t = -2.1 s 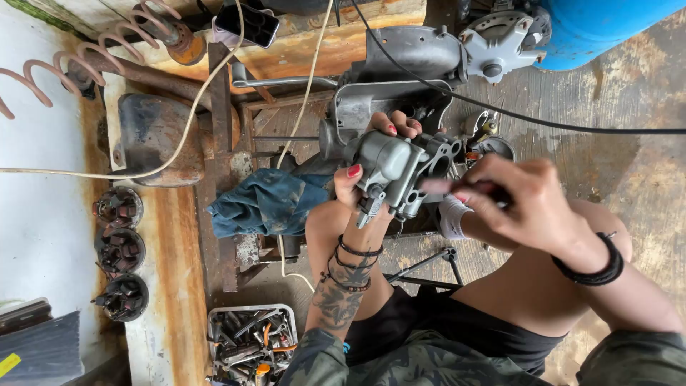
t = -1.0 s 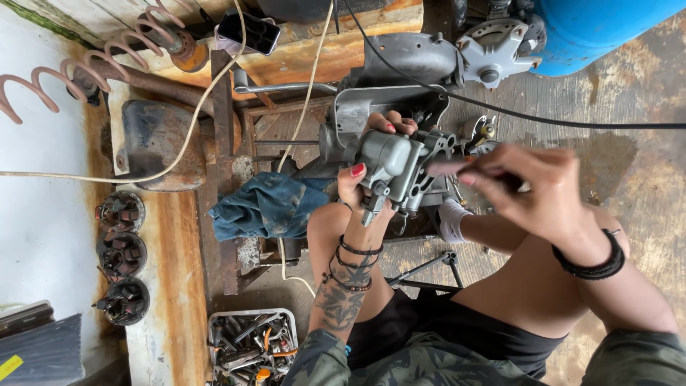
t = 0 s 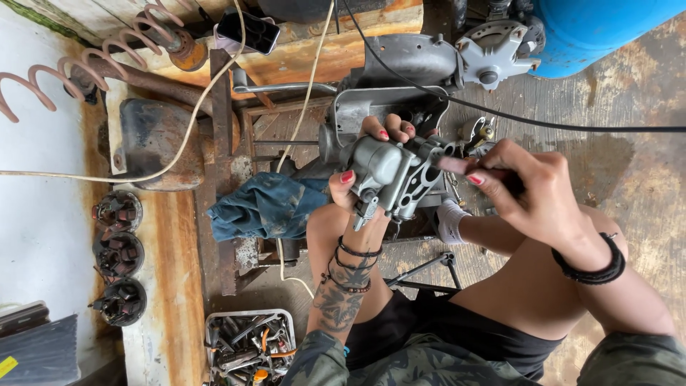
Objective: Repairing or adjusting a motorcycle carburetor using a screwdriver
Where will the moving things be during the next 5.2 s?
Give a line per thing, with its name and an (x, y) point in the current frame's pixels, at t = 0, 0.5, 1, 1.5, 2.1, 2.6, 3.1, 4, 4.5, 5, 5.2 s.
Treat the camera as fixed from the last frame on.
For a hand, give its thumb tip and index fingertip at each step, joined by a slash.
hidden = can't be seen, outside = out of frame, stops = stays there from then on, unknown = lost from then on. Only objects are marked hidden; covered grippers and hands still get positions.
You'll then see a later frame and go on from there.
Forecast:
small pink-handled brush: (485, 172) (486, 172) (486, 173) (493, 170) (485, 173) (458, 201) (470, 191) (449, 209) (456, 203) (470, 184) (479, 172)
left hand: (351, 176)/(380, 143) (355, 176)/(384, 145) (355, 176)/(383, 143) (355, 175)/(385, 144) (360, 176)/(386, 144) (356, 173)/(385, 142) (353, 171)/(383, 139) (347, 176)/(383, 146) (337, 173)/(365, 138) (347, 175)/(369, 137) (353, 177)/(372, 139)
right hand: (479, 170)/(496, 178) (483, 168)/(499, 177) (475, 174)/(495, 177) (486, 165)/(495, 170) (483, 168)/(495, 178) (445, 203)/(463, 210) (458, 188)/(477, 199) (434, 216)/(445, 215) (444, 207)/(463, 215) (462, 188)/(487, 192) (470, 179)/(487, 182)

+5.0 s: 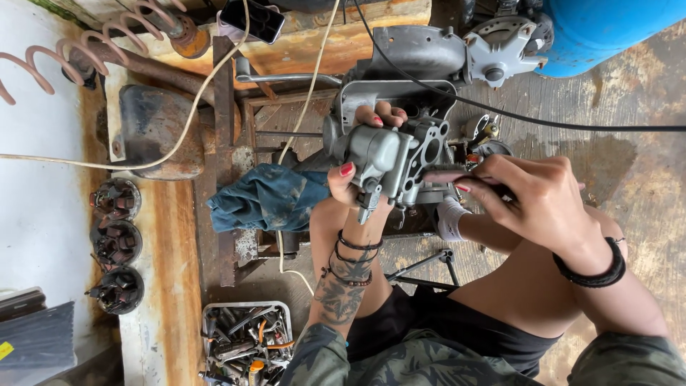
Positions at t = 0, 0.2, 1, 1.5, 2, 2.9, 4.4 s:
small pink-handled brush: (475, 180) (484, 168) (480, 178) (484, 186) (483, 177) (483, 177) (491, 186)
left hand: (352, 168)/(375, 130) (358, 170)/(378, 132) (367, 175)/(383, 134) (367, 175)/(387, 135) (376, 178)/(393, 134) (373, 171)/(390, 132) (380, 172)/(399, 133)
right hand: (467, 184)/(492, 189) (475, 175)/(492, 179) (468, 183)/(488, 179) (474, 192)/(485, 181) (472, 181)/(480, 169) (470, 181)/(501, 180) (480, 187)/(517, 192)

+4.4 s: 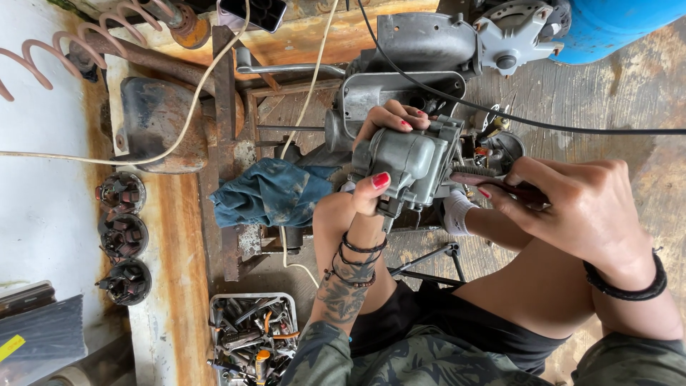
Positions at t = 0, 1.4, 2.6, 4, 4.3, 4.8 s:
small pink-handled brush: (502, 186) (498, 183) (489, 180) (487, 189) (490, 189) (485, 197)
left hand: (384, 174)/(405, 132) (376, 174)/(404, 134) (375, 172)/(399, 133) (363, 171)/(393, 134) (357, 168)/(392, 135) (364, 171)/(396, 137)
right hand: (491, 187)/(530, 192) (492, 189)/(494, 179) (479, 194)/(487, 179) (475, 201)/(484, 189) (479, 201)/(487, 187) (471, 208)/(484, 194)

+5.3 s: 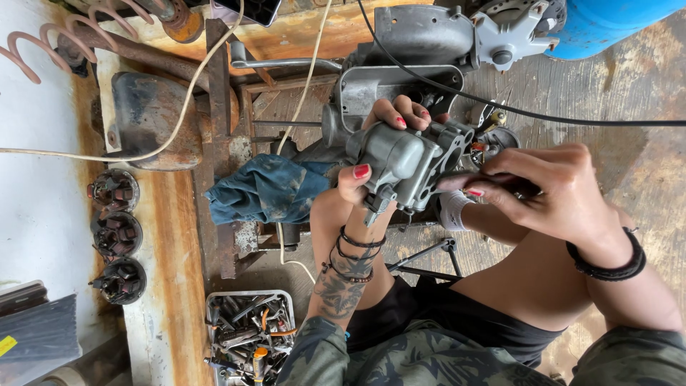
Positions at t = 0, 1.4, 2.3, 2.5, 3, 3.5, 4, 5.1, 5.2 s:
small pink-handled brush: (489, 182) (494, 180) (492, 180) (483, 189) (490, 180) (492, 177) (492, 167) (495, 168) (484, 177)
right hand: (477, 186)/(490, 181) (481, 183)/(489, 180) (476, 185)/(488, 187) (470, 195)/(477, 197) (473, 187)/(483, 189) (479, 181)/(489, 180) (481, 174)/(494, 167) (479, 173)/(497, 177) (473, 184)/(478, 186)

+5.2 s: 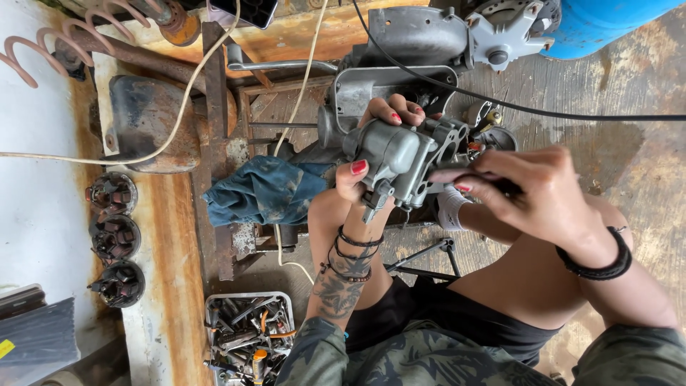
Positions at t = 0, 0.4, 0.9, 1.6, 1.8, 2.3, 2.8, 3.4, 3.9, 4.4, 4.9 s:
gray metal carburetor: (405, 157) (403, 155) (399, 155) (401, 155) (399, 154) (398, 155) (401, 154) (413, 152) (452, 123) (468, 118) (424, 133)
small pink-handled brush: (479, 177) (482, 175) (471, 189) (470, 190) (477, 180) (481, 178) (470, 189) (516, 163) (517, 171) (306, 320) (299, 312)
left hand: (364, 165)/(394, 128) (363, 162)/(391, 126) (358, 161)/(387, 125) (360, 160)/(390, 125) (356, 158)/(386, 124) (355, 161)/(385, 124) (358, 158)/(388, 124) (393, 153)/(406, 119) (427, 136)/(434, 118) (454, 147)/(429, 121) (384, 145)/(393, 106)
right hand: (467, 183)/(473, 186) (466, 182)/(469, 179) (458, 197)/(452, 195) (457, 196)/(467, 194) (464, 185)/(471, 191) (467, 183)/(476, 187) (457, 192)/(466, 196) (496, 171)/(497, 157) (510, 175)/(494, 176) (316, 308)/(317, 314) (307, 313)/(304, 304)

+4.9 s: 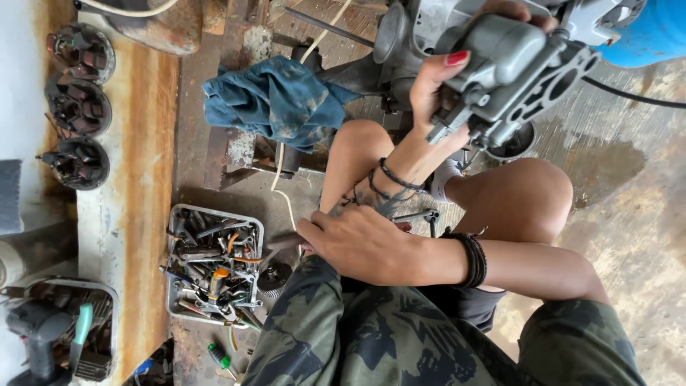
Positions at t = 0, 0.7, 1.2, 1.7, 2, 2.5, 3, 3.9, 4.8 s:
gray metal carburetor: (514, 73) (478, 68) (472, 77) (475, 78) (472, 78) (471, 78) (466, 77) (458, 75) (458, 82)
small pink-handled brush: (302, 238) (499, 153) (565, 85) (520, 130) (531, 122) (583, 86) (549, 105) (505, 137) (535, 124)
left hand: (459, 75)/(490, 28) (418, 50)/(479, 10) (415, 65)/(465, 23) (417, 65)/(469, 21) (414, 67)/(466, 21) (411, 66)/(461, 25) (405, 59)/(459, 23) (400, 63)/(455, 21) (398, 66)/(417, 52)
right hand: (311, 242)/(309, 231) (488, 160)/(506, 174) (553, 86)/(556, 127) (517, 128)/(502, 149) (527, 126)/(530, 157) (574, 83)/(580, 122) (544, 107)/(540, 139) (500, 142)/(473, 132) (528, 127)/(553, 150)

